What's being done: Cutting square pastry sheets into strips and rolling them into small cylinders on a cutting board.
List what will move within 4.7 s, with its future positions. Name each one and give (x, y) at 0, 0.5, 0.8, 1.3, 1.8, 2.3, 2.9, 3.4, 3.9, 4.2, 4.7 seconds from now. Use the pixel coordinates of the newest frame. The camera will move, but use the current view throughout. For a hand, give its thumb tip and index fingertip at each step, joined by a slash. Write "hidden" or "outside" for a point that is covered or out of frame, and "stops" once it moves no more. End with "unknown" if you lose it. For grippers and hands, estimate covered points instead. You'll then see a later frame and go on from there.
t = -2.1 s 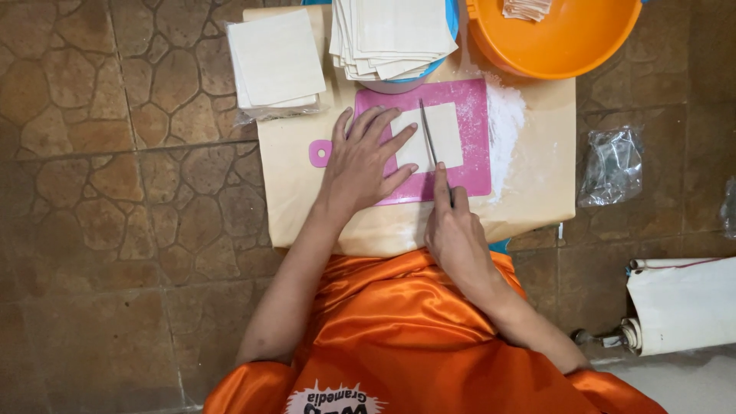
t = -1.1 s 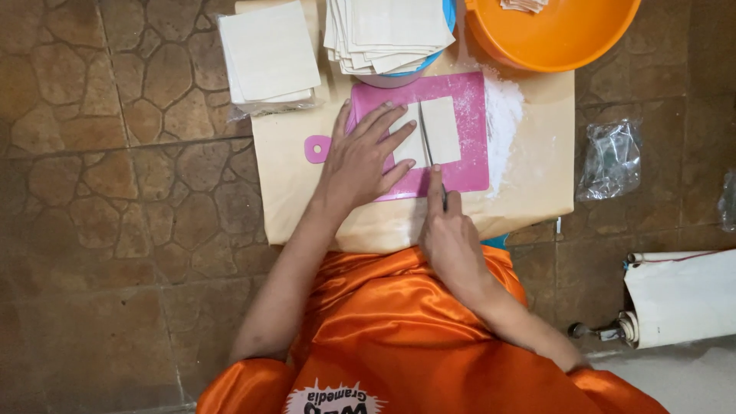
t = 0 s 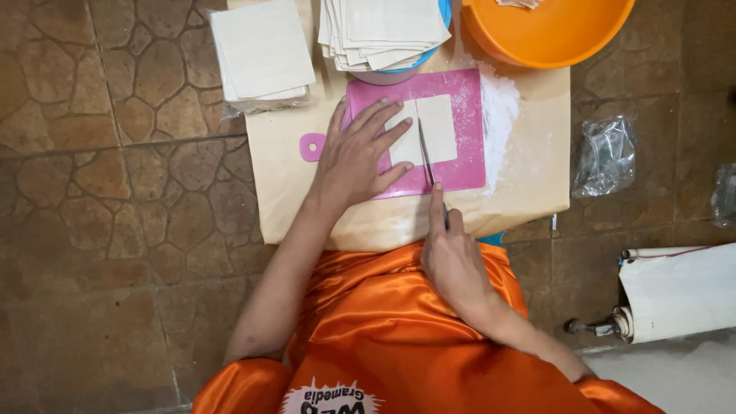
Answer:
kitchen knife with dark handle: (430, 176) (431, 182) (432, 184) (433, 188) (442, 199) (457, 112) (472, 173) stops
white pastry sheet: (421, 130) (421, 130) (421, 130) (421, 130) (421, 129) (418, 132) (413, 136) (432, 135) stops
left hand: (407, 168)/(411, 125) (408, 167)/(412, 124) (408, 166)/(412, 124) (409, 166)/(414, 125) (409, 164)/(409, 111) (405, 157)/(395, 101) (405, 156)/(407, 110) (423, 144)/(408, 89) (429, 128)/(421, 104) (431, 139)/(420, 100) (432, 168)/(417, 121)
right hand: (436, 244)/(436, 187) (435, 251)/(437, 193) (436, 251)/(437, 197) (436, 255)/(435, 201) (452, 268)/(451, 207) (459, 174)/(463, 122) (422, 149)/(426, 116) (443, 131)/(446, 100) (447, 125)/(456, 96) (448, 114)/(450, 94) (457, 111)/(445, 95)

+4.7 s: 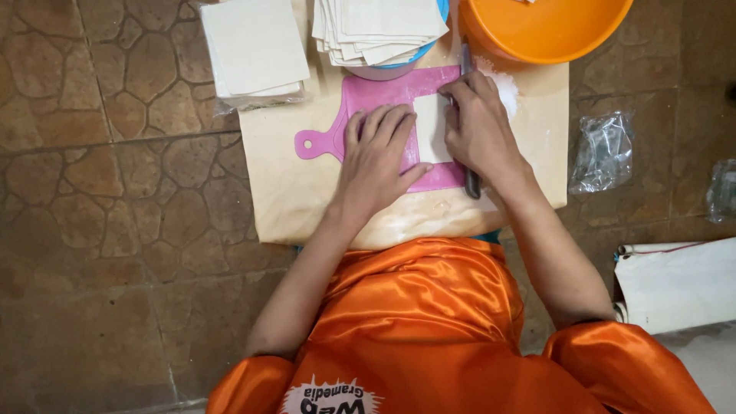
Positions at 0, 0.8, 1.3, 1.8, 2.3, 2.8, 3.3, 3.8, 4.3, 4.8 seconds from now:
kitchen knife with dark handle: (471, 181) (471, 181) (471, 181) (471, 181) (471, 181) (459, 119) (457, 149) (449, 142) (433, 150) (422, 149)
white pastry sheet: (432, 129) (435, 129) (417, 115) (400, 118) (405, 108) (416, 112) (419, 114) (413, 113) stops
left hand: (429, 166)/(413, 118) (428, 165)/(415, 116) (391, 119)/(407, 99) (369, 122)/(378, 104) (376, 116)/(383, 90) (396, 138)/(395, 101) (398, 143)/(398, 102) (398, 143)/(393, 100) (400, 134)/(395, 105) (399, 135)/(396, 105)
right hand: (454, 108)/(442, 92) (435, 105)/(443, 95) (449, 117)/(446, 100) (428, 123)/(425, 114) (440, 110)/(438, 93) (463, 152)/(474, 118) (467, 183)/(468, 146) (464, 180)/(464, 144) (442, 198)/(444, 153) (434, 201)/(434, 153)

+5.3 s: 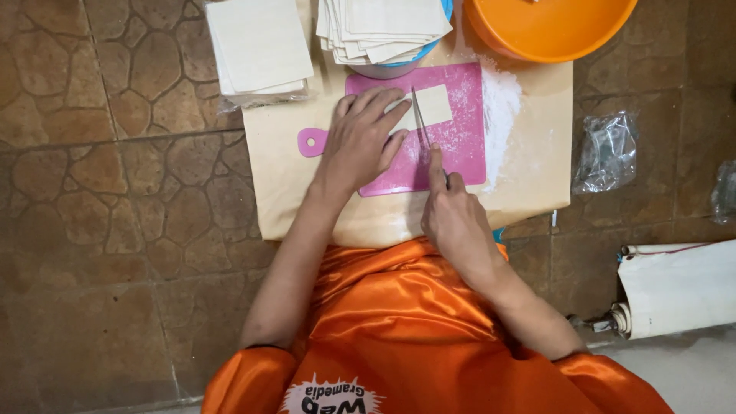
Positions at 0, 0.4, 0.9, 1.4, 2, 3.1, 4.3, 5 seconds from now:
kitchen knife with dark handle: (428, 145) (429, 141) (429, 139) (430, 151) (430, 149) (432, 161) (464, 117) (466, 129)
white pastry sheet: (419, 108) (419, 108) (419, 108) (419, 108) (419, 108) (419, 108) (425, 108) (442, 105)
left hand: (404, 133)/(410, 106) (405, 132)/(411, 108) (406, 133)/(412, 111) (405, 131)/(412, 111) (406, 132)/(411, 112) (404, 132)/(413, 111) (423, 111)/(422, 94) (432, 121)/(434, 78)
right hand: (437, 201)/(437, 150) (442, 199)/(440, 149) (437, 194)/(438, 141) (437, 208)/(439, 161) (435, 205)/(438, 157) (440, 217)/(439, 166) (465, 141)/(471, 98) (455, 120)/(440, 82)

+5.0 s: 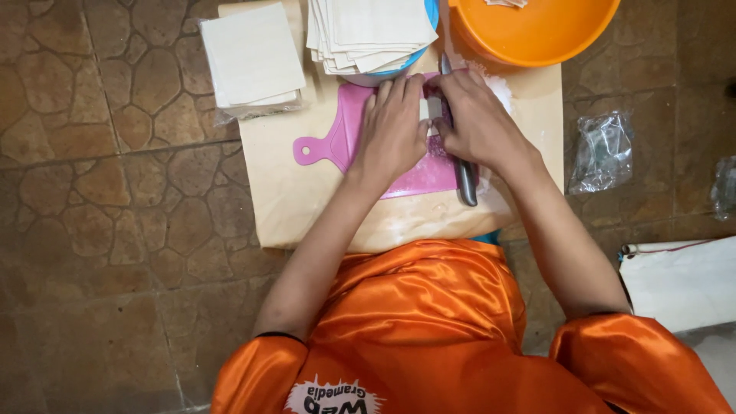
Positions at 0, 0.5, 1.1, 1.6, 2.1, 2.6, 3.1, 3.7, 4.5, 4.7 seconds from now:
white pastry sheet: (431, 109) (431, 111) (417, 112) (446, 73) (483, 24) outside stops
left hand: (423, 125)/(422, 83) (420, 124)/(425, 113) (415, 126)/(417, 94) (410, 132)/(415, 111) (403, 130)/(410, 113) (400, 131)/(407, 111) (401, 130)/(408, 112) (400, 122)/(411, 107) (329, 54)/(348, 12) (351, 55)/(354, 7)
right hand: (445, 123)/(429, 87) (447, 114)/(452, 112) (430, 121)/(419, 113) (551, 1)/outside outside (421, 42)/outside (410, 50)/(400, 7) (422, 41)/(399, 5) (424, 36)/(412, 15) (426, 9)/(427, 8)

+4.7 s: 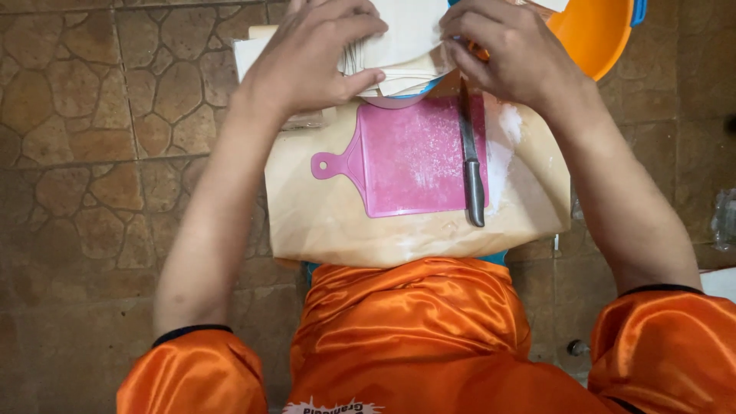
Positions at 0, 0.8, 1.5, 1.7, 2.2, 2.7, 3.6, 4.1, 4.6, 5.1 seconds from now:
kitchen knife with dark handle: (470, 155) (470, 155) (476, 155) (440, 163) (435, 159) (434, 157) (431, 167) (431, 175) (432, 182) (432, 193)
white pastry sheet: (406, 31) (422, 145) stops
left hand: (377, 78)/(382, 35) (396, 174)/(408, 167) (407, 178)/(406, 141) (407, 178)/(407, 141) (409, 176)/(411, 140) (409, 175)/(414, 140) stops
right hand: (450, 40)/(451, 39) (450, 170)/(450, 166) (474, 198)/(481, 156) (442, 224)/(444, 170) (436, 218)/(438, 166) (437, 215)/(437, 162) (432, 228)/(434, 174) (432, 238)/(434, 182) (435, 244)/(438, 191) (434, 252)/(436, 201)

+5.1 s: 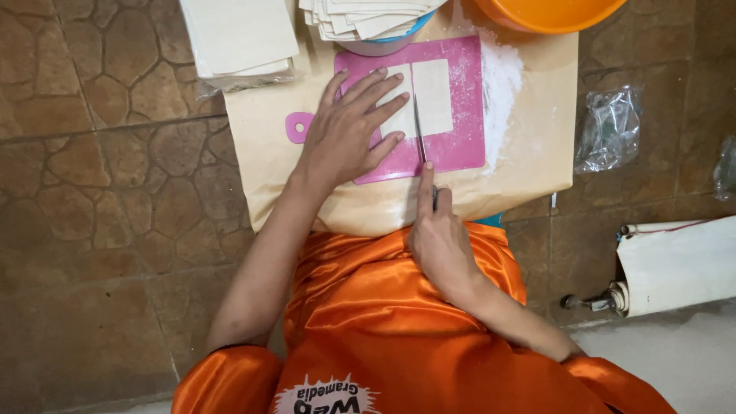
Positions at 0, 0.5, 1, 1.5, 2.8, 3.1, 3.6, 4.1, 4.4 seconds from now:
kitchen knife with dark handle: (423, 158) (423, 164) (464, 145) (459, 90) stops
white pastry sheet: (414, 99) (414, 99) (414, 100) (413, 102) (408, 100) (395, 105) (394, 108) (394, 113) (392, 120)
left hand: (402, 136)/(408, 97) (401, 135)/(407, 98) (400, 130)/(390, 76) (400, 130)/(384, 77) (385, 148)/(376, 82) (386, 149)/(373, 81) (392, 148)/(378, 94) (345, 107)/(366, 89) (393, 153)/(371, 110)
right hand: (428, 221)/(429, 166) (428, 228)/(426, 174) (470, 215)/(472, 139) (462, 158)/(462, 93) (438, 122)/(436, 119) (419, 134)/(416, 131) (418, 108)/(385, 71) (425, 124)/(412, 92) (415, 122)/(386, 89)

